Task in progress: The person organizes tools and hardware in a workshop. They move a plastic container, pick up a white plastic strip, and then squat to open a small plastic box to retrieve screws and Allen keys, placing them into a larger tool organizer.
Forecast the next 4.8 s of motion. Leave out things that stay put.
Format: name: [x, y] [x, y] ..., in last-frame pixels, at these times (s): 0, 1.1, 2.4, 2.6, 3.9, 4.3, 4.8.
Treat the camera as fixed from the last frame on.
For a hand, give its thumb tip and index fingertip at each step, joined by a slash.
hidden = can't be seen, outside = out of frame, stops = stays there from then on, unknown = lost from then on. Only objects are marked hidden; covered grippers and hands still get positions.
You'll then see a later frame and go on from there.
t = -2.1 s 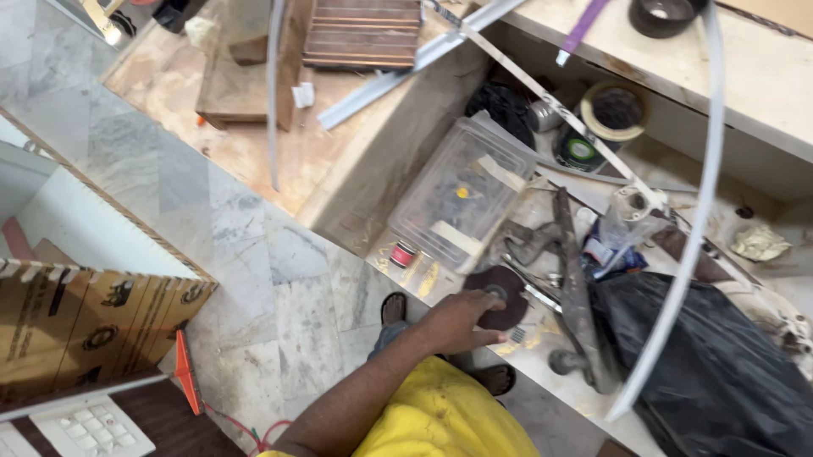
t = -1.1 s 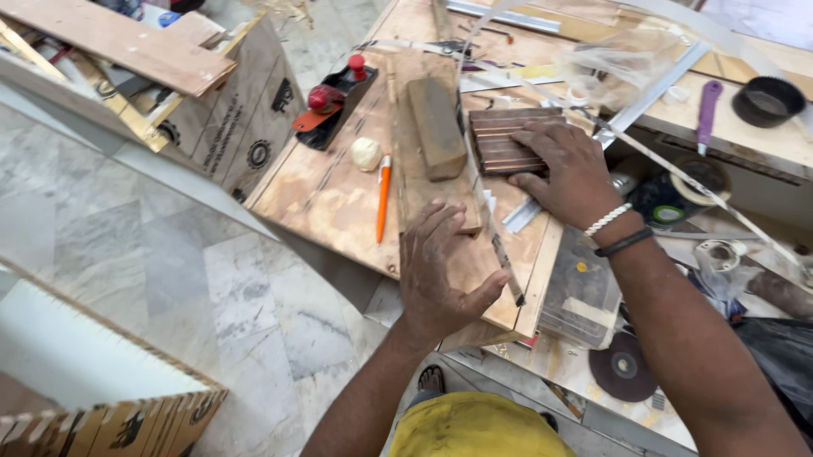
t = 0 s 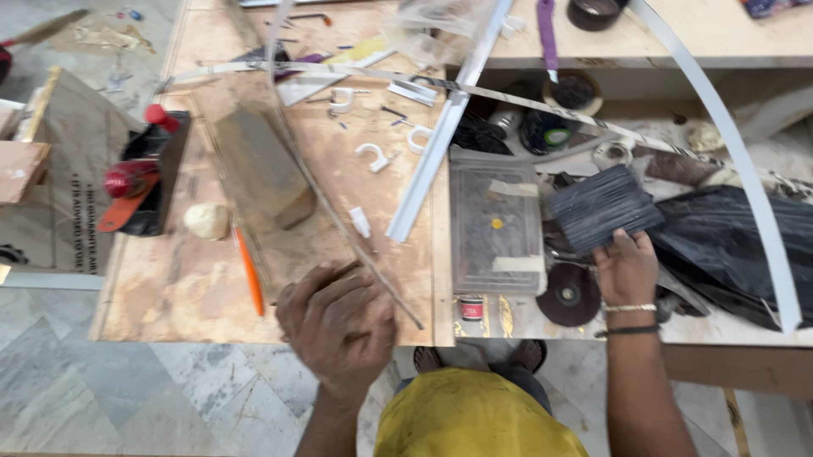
ribbed panel sample, brown with black back: [605, 208] [602, 182] stops
sharpening stone on wooden base: [273, 184] [301, 242] [301, 242] [301, 242] hidden hidden hidden
black plastic bag: [730, 251] [730, 251] [730, 251] [730, 251] [794, 225] [694, 279] [666, 259]
left hand: [389, 297]/[372, 291] [364, 317]/[357, 321] [419, 390]/[398, 368] outside/[531, 415] [685, 278]/[698, 218] [622, 291]/[619, 270] [672, 300]/[650, 292]
right hand: [615, 229]/[616, 221] [480, 296]/[479, 246] [593, 283]/[601, 267] [644, 296]/[663, 274] [769, 309]/[802, 288] [762, 351]/[760, 324] [764, 309]/[767, 285]

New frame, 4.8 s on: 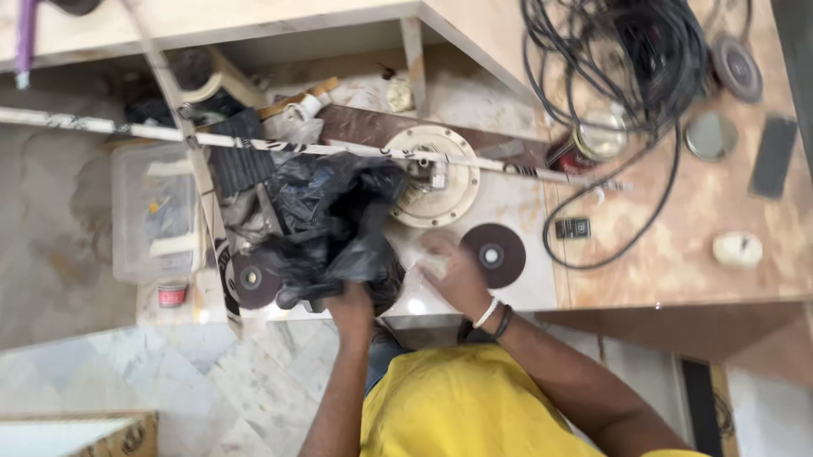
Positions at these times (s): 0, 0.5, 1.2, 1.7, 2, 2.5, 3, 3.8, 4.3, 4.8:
black plastic bag: [333, 228] [320, 243] [351, 222] [376, 170] [386, 198] [355, 212] [355, 212] hidden hidden hidden
round cream fan motor: [429, 175] [429, 175] [506, 201] [513, 195] [515, 191] [495, 193] [495, 193] hidden hidden hidden
left hand: [351, 268]/[347, 259] [327, 280]/[321, 265] [377, 269]/[375, 259] [446, 203]/[427, 193] [448, 218]/[447, 258] [501, 312]/[494, 274] [493, 311]/[494, 272] outside [376, 438]/[407, 413] outside
right hand: [411, 275]/[412, 252] [416, 182]/[432, 139] [504, 200]/[537, 174] [517, 191]/[548, 165] [545, 220]/[577, 181] [617, 303]/[635, 292] [630, 346]/[638, 340] [537, 438]/[543, 433] outside/[383, 454] [549, 440]/[559, 434]

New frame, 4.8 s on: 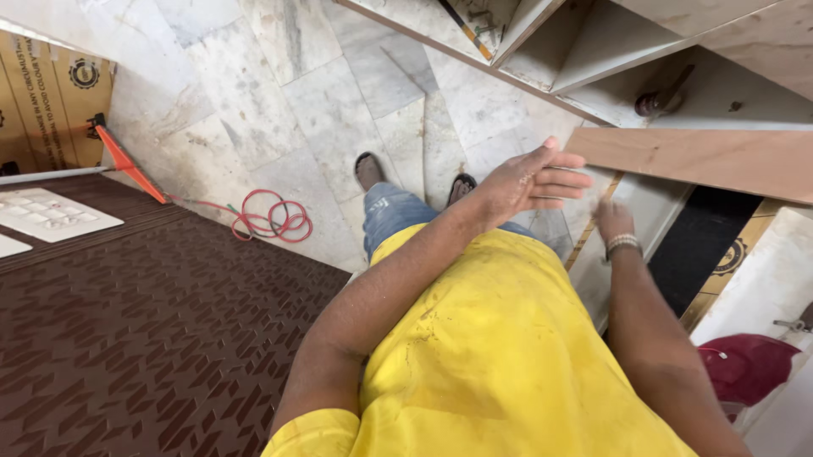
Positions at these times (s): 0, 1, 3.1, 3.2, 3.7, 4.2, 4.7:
broom with orange head and blue-tipped handle: [57, 174] [57, 174] hidden outside [130, 73] [206, 60] [183, 63]
left hand: [541, 141]/[571, 160] [210, 153]/[239, 149] unknown
right hand: [590, 189]/[592, 195] [271, 154]/[276, 133] outside outside outside [49, 3]/outside outside

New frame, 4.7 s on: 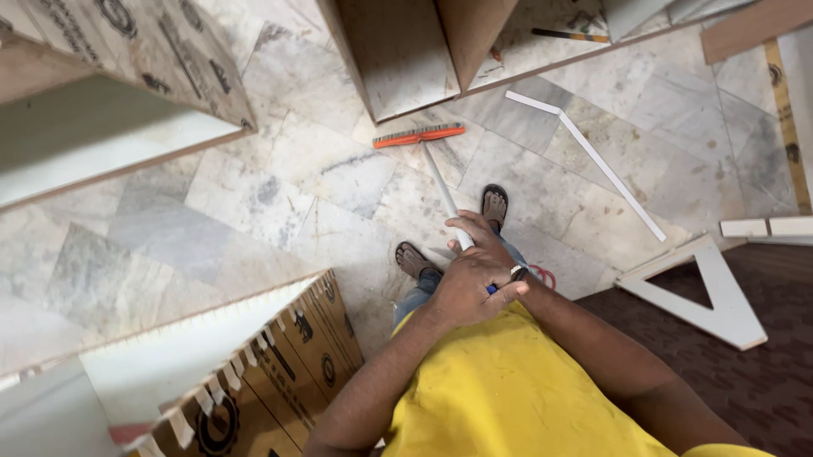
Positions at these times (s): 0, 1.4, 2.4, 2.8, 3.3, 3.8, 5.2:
broom with orange head and blue-tipped handle: [451, 209] [611, 209] [655, 206] [640, 204] [588, 179] [613, 190] outside
left hand: [525, 288]/[497, 291] [669, 241]/[632, 263] [715, 249]/[681, 265] [684, 262]/[664, 259] [618, 242]/[624, 221] [638, 252]/[658, 229] outside
right hand: [447, 244]/[445, 228] outside/[801, 289] outside outside [684, 247]/[694, 234] [682, 224]/[698, 223] outside

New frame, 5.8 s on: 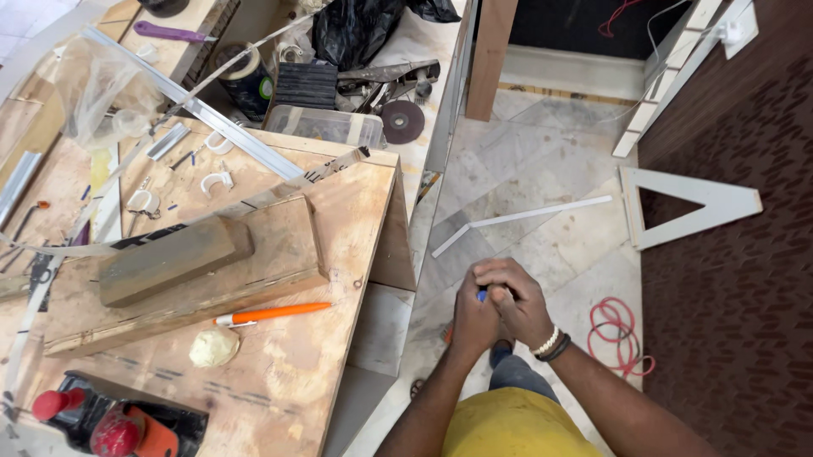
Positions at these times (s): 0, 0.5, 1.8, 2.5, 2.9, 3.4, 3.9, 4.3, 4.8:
broom with orange head and blue-tipped handle: [480, 297] [451, 308] [585, 203] [566, 204] [568, 205] [596, 204] [585, 223] [558, 226] [579, 233]
bent white plastic strip: [521, 215] [521, 215] [521, 215] [521, 215] [521, 215] [521, 215] [521, 215] [521, 215] [614, 175]
left hand: [496, 281]/[496, 268] [461, 278]/[464, 269] [617, 192]/[608, 195] [592, 188]/[583, 190] [598, 195]/[586, 194] [631, 195]/[608, 206] [688, 215]/[640, 230] [615, 226]/[595, 237] [619, 216]/[606, 231]
right hand: [491, 292]/[479, 282] [473, 296]/[467, 262] [673, 179]/[634, 172] [660, 154]/[619, 156] [670, 160]/[627, 160] [572, 256]/[557, 220] [555, 244]/[556, 223] [533, 261]/[529, 238] [561, 263]/[553, 253]

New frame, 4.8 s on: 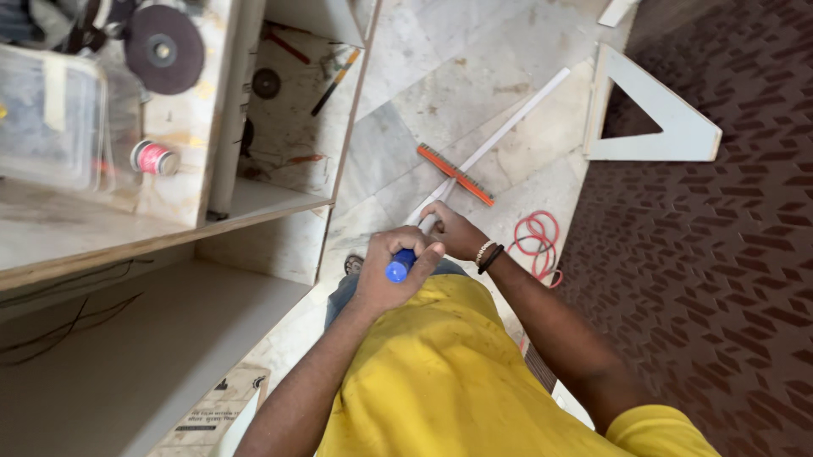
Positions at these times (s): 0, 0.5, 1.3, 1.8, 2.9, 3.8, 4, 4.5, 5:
broom with orange head and blue-tipped handle: [429, 222] [440, 242] [420, 160] [442, 81] outside outside outside outside outside
bent white plastic strip: [493, 140] [534, 177] [556, 156] [556, 156] [556, 156] [556, 156] [556, 156] [556, 156] hidden
left hand: [438, 248]/[419, 265] [428, 246]/[412, 266] [535, 289]/[506, 268] [545, 85]/[505, 118] outside outside outside outside outside
right hand: [428, 234]/[424, 218] [439, 251]/[443, 239] [407, 168]/[410, 149] [443, 111]/[444, 96] outside outside outside outside outside

